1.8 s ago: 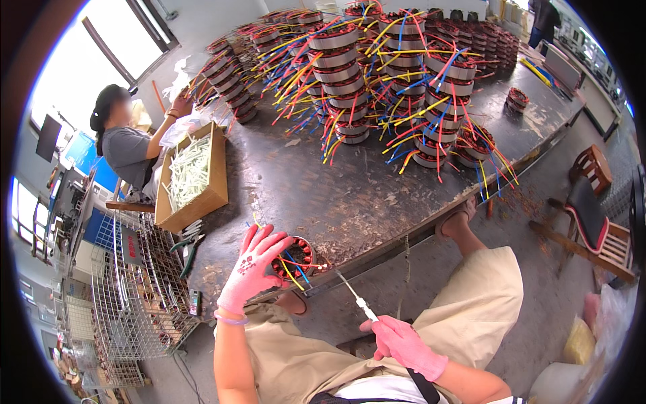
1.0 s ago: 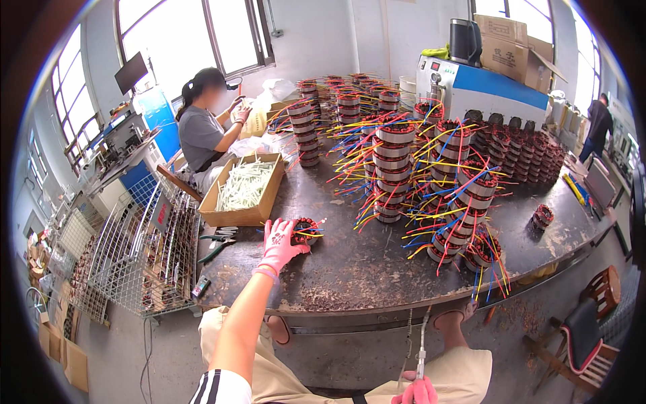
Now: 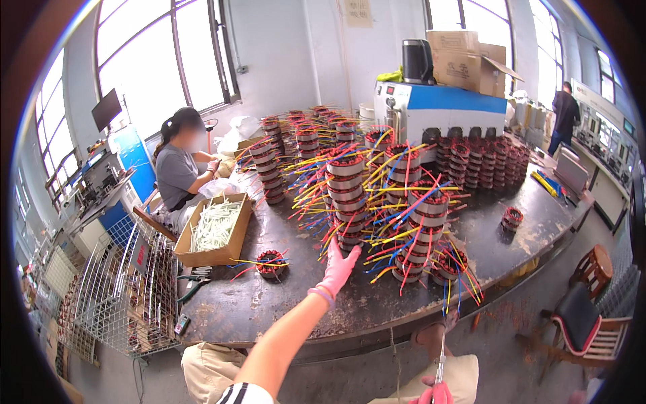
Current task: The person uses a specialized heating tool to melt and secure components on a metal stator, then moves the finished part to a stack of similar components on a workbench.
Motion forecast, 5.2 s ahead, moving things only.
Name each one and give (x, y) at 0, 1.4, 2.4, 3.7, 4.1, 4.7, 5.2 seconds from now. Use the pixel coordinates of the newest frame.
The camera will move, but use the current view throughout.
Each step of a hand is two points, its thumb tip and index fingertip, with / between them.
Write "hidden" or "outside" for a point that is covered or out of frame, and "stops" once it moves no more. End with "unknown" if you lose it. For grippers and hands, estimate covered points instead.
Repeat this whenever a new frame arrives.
slim gas torch: (440, 373) (458, 357) (456, 370) (448, 370) (440, 375) (335, 383) (337, 382)
wired metal stator: (344, 165) (352, 166) (354, 172) (343, 172) (288, 244) (233, 322) (230, 315)
stack of wired stators: (348, 212) (355, 207) (358, 216) (352, 225) stops
left hand: (358, 246)/(335, 234) (371, 230)/(346, 216) (371, 239)/(346, 223) (368, 195)/(343, 152) (310, 268)/(300, 206) (286, 341)/(279, 301) (290, 339)/(276, 301)
right hand: (439, 387)/(423, 383) (451, 380)/(443, 395) (452, 383)/(437, 393) (447, 381)/(430, 378) (438, 389)/(421, 385) (338, 391)/(328, 393) (338, 387)/(327, 390)

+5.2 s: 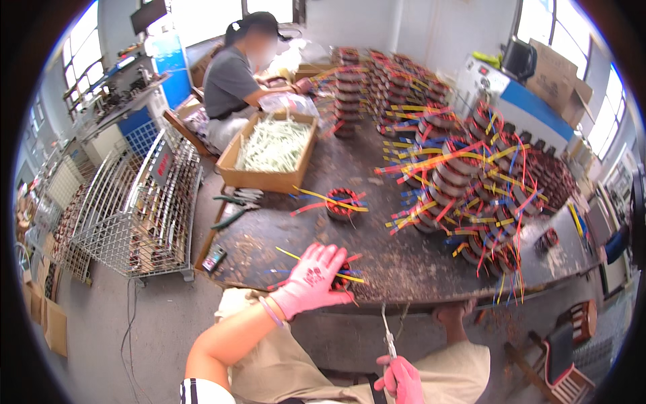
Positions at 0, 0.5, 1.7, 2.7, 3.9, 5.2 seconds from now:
slim gas torch: (393, 351) (379, 358) (377, 357) (370, 357) stops
left hand: (348, 297)/(342, 251) (332, 297)/(339, 249) (331, 298)/(335, 248) (327, 296)/(338, 247) stops
right hand: (395, 358)/(379, 359) (383, 367)/(367, 369) (380, 367)/(365, 368) (373, 367)/(357, 368) stops

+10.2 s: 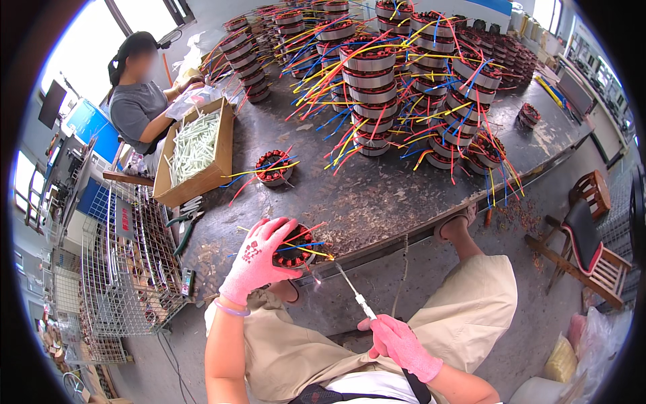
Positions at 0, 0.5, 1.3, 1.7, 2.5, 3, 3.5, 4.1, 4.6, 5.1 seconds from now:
slim gas torch: (368, 311) (368, 310) (368, 311) (370, 309) (369, 309) (369, 309) (368, 310) (367, 309) (368, 309) (385, 304)
left hand: (296, 273)/(296, 222) (298, 272)/(296, 221) (297, 275)/(293, 222) (297, 275)/(293, 223) (296, 276)/(292, 222) (298, 275)/(292, 223) (298, 275)/(291, 223) (294, 274)/(290, 224) (294, 274)/(290, 224) (293, 272)/(275, 215)
right hand: (374, 321)/(360, 328) (375, 322)/(361, 328) (373, 322)/(359, 328) (375, 321)/(361, 327) (372, 320)/(358, 326) (373, 321)/(359, 326) (374, 321)/(360, 327) (374, 321)/(359, 328) (374, 322)/(359, 327) (390, 316)/(375, 320)

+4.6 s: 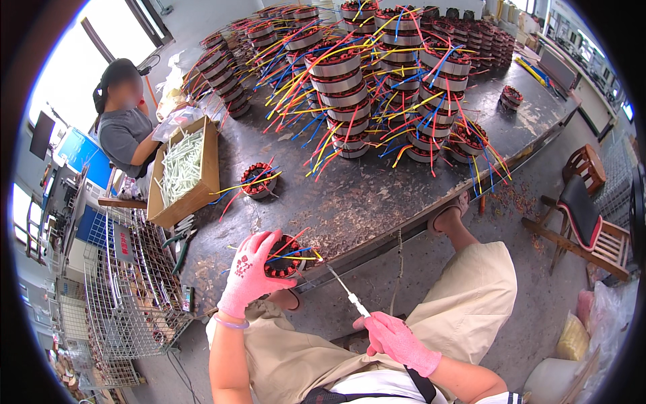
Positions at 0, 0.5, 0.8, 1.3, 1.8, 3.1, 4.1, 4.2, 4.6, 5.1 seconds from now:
slim gas torch: (362, 309) (379, 303) (390, 295) (386, 294) (381, 304) (362, 311) stops
wired metal stator: (284, 258) (269, 255) (260, 255) (252, 265) (280, 265) stops
left hand: (288, 282)/(278, 233) (283, 280)/(262, 227) (218, 259)/(273, 232) (211, 267)/(270, 238) (291, 285)/(280, 238) (285, 287)/(275, 235) stops
right hand: (370, 322)/(356, 328) (385, 315)/(371, 320) (399, 302)/(382, 308) (394, 301)/(378, 307) (386, 317)/(375, 321) (369, 321)/(357, 329) stops

